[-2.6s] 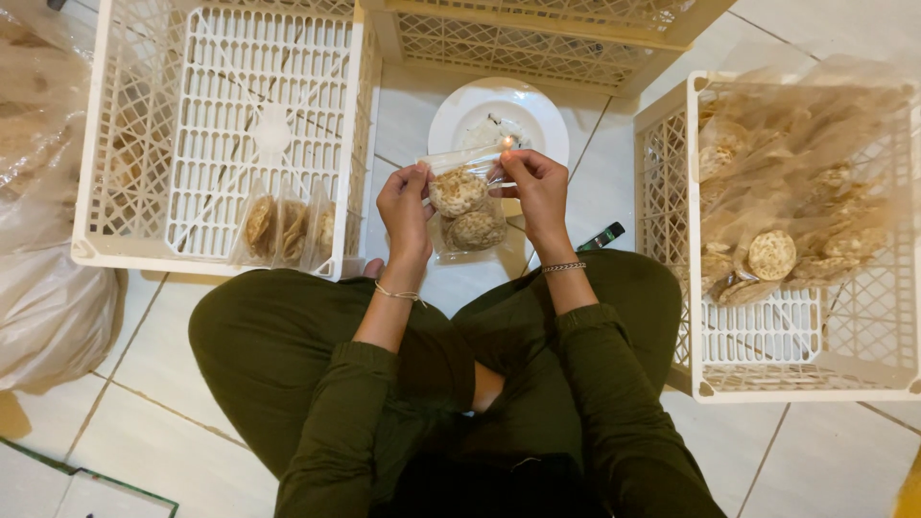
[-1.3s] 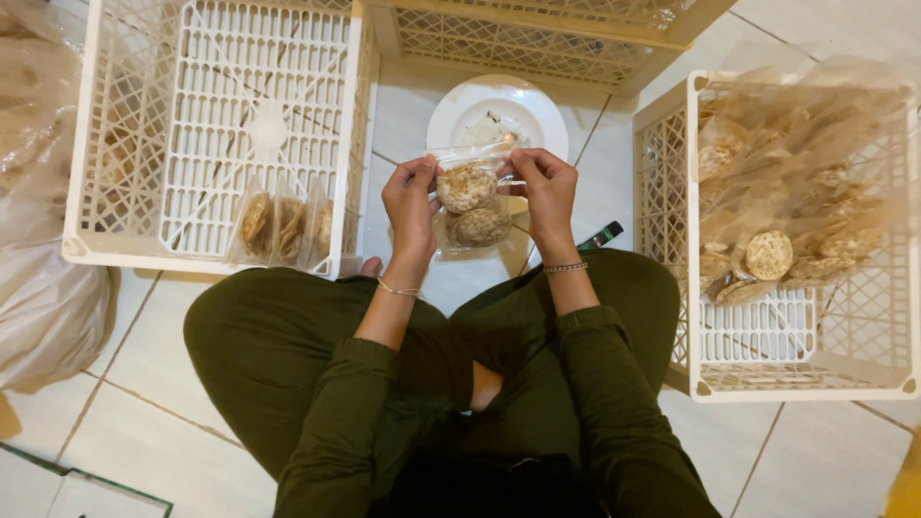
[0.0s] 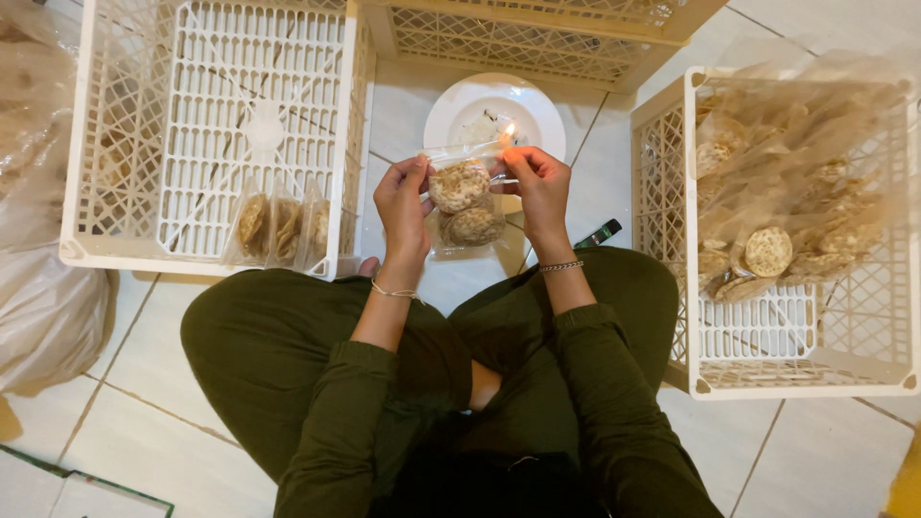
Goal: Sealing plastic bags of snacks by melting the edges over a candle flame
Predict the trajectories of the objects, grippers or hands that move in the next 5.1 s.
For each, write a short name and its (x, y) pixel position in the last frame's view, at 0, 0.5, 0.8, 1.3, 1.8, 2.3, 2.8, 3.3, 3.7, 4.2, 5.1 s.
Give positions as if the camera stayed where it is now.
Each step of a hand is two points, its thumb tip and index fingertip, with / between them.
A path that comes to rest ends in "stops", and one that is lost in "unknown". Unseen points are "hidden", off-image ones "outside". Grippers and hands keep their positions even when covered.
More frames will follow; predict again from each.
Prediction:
clear plastic bag of round snacks: (465, 199) (468, 197) (471, 197) (473, 197) (475, 203) (472, 204) (467, 206) (454, 230) (453, 240) (456, 254) (476, 228)
left hand: (422, 159)/(426, 162) (427, 156)/(431, 160) (430, 155)/(434, 159) (436, 156)/(439, 159) (437, 167)/(441, 170) (437, 170)/(442, 172) (432, 175)/(437, 175) (423, 194)/(427, 196) (423, 200)/(426, 201) (425, 215)/(429, 214) (437, 180)/(440, 181)
right hand: (505, 152)/(499, 159) (510, 153)/(505, 158) (512, 152)/(508, 158) (517, 154)/(512, 160) (527, 164)/(519, 163) (529, 166)/(525, 165) (520, 170)/(514, 171) (500, 200)/(494, 193) (493, 208)/(488, 203) (489, 222)/(490, 217) (517, 181)/(509, 190)

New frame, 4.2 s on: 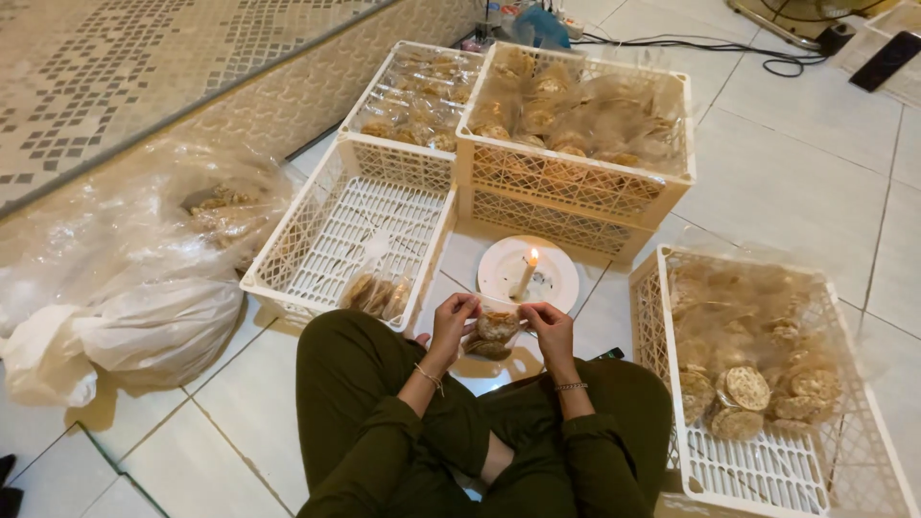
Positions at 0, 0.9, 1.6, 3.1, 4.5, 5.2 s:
clear plastic bag of round snacks: (494, 329) (511, 314) (513, 304) stops
left hand: (477, 298)/(479, 299) (490, 275)/(491, 277) (488, 266)/(490, 272) stops
right hand: (522, 305)/(522, 304) (544, 285)/(538, 292) (545, 271)/(536, 277) stops

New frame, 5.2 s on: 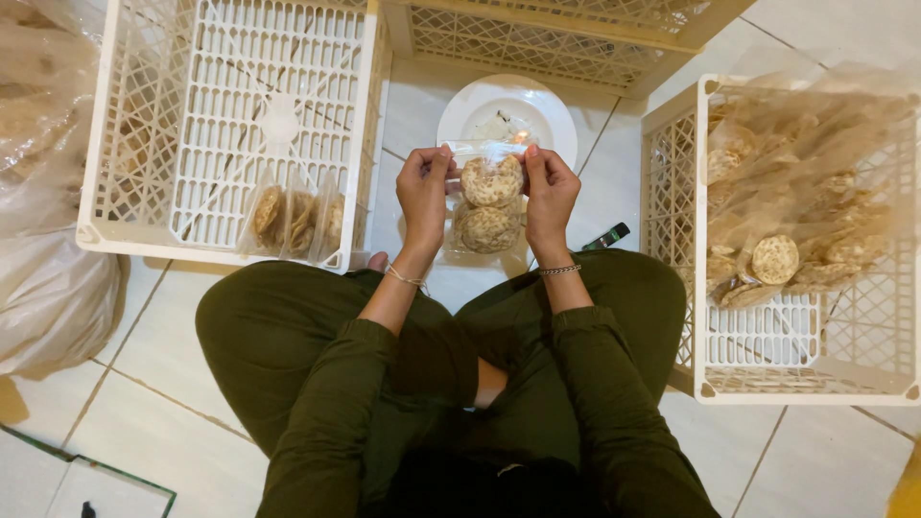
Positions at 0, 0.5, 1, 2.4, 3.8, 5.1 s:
clear plastic bag of round snacks: (489, 201) (493, 202) (504, 200) (510, 196) (509, 193) (507, 206)
left hand: (444, 148)/(451, 155) (449, 149)/(455, 156) (462, 146)/(468, 155) (470, 143)/(475, 151) (468, 153)/(475, 161) (480, 169)/(483, 177)
right hand: (534, 145)/(521, 158) (538, 146)/(525, 158) (550, 148)/(537, 159) (557, 148)/(544, 158) (558, 161)/(551, 150) (532, 184)/(534, 181)

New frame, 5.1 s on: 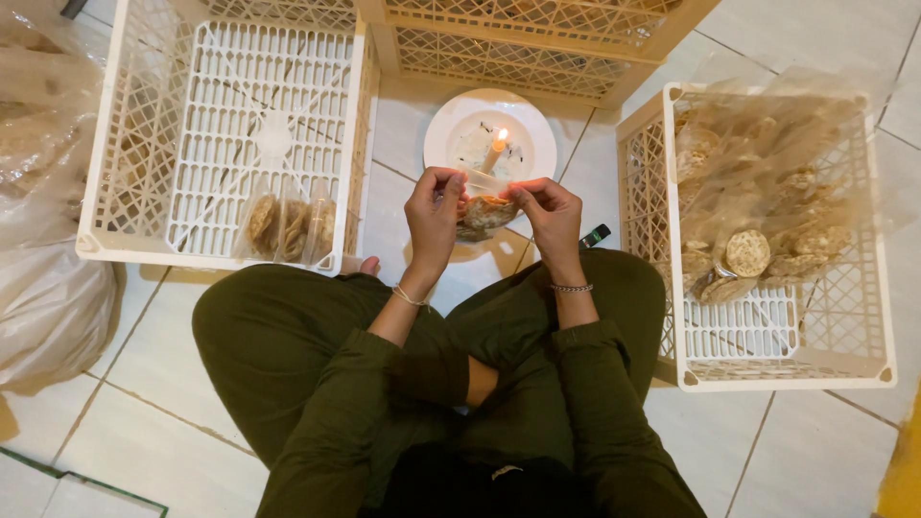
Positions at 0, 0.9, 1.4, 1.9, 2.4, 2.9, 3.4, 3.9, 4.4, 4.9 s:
left hand: (458, 173)/(462, 181) (478, 184)/(472, 191) (444, 166)/(450, 172) (447, 159)/(453, 166) (450, 157)/(455, 165) (452, 154)/(457, 163) (454, 155)/(459, 163) (457, 154)/(463, 164) (450, 153)/(457, 162) (449, 151)/(456, 159)
right hand: (508, 187)/(510, 184) (492, 201)/(493, 185) (520, 177)/(505, 181) (529, 165)/(518, 186) (530, 162)/(518, 185) (531, 161)/(521, 185) (535, 161)/(524, 184) (540, 164)/(529, 184) (533, 160)/(523, 184) (532, 158)/(522, 180)

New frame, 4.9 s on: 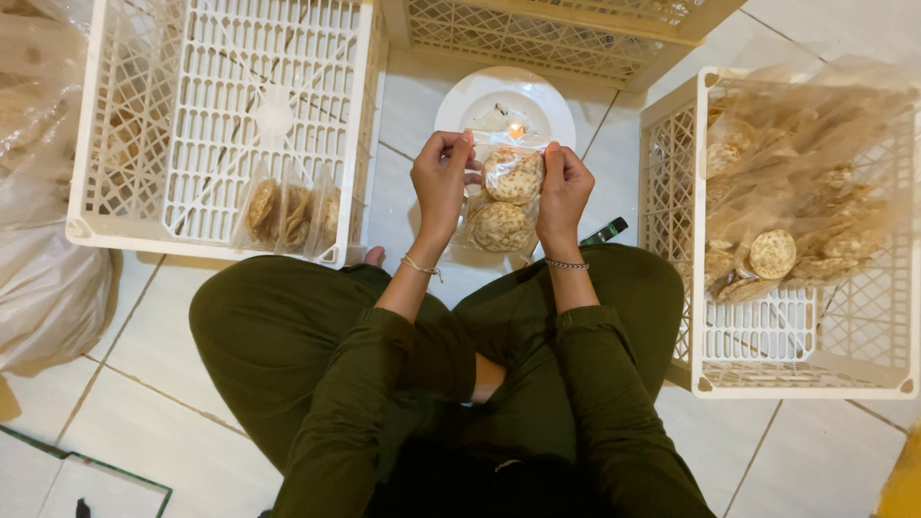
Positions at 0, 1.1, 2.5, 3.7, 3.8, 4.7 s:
left hand: (466, 136)/(473, 145) (474, 134)/(479, 145) (483, 138)/(488, 149) (483, 135)/(488, 148) (481, 135)/(486, 149) (489, 135)/(495, 152)
right hand: (554, 145)/(542, 169) (559, 148)/(548, 166) (567, 152)/(555, 175) (569, 149)/(557, 174) (566, 149)/(554, 172) (573, 152)/(561, 176)

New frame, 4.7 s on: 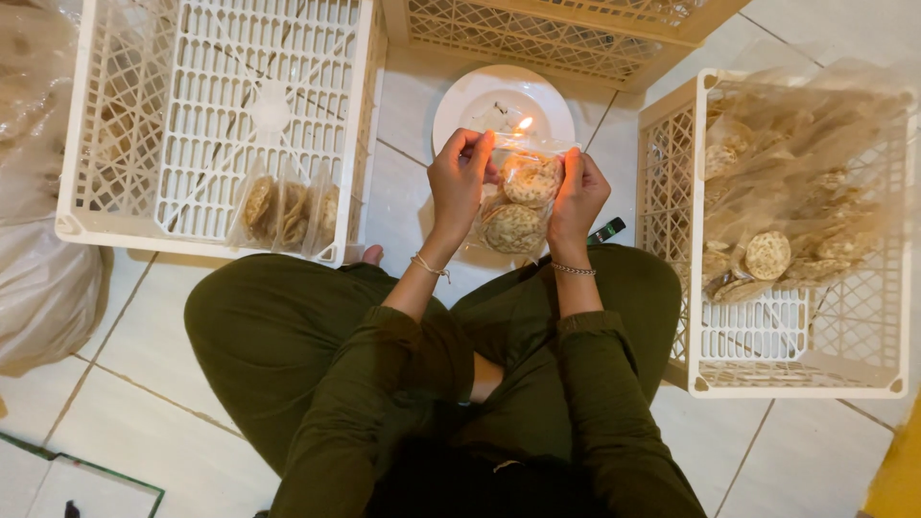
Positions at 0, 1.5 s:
left hand: (488, 134)/(494, 151) (469, 132)/(476, 147)

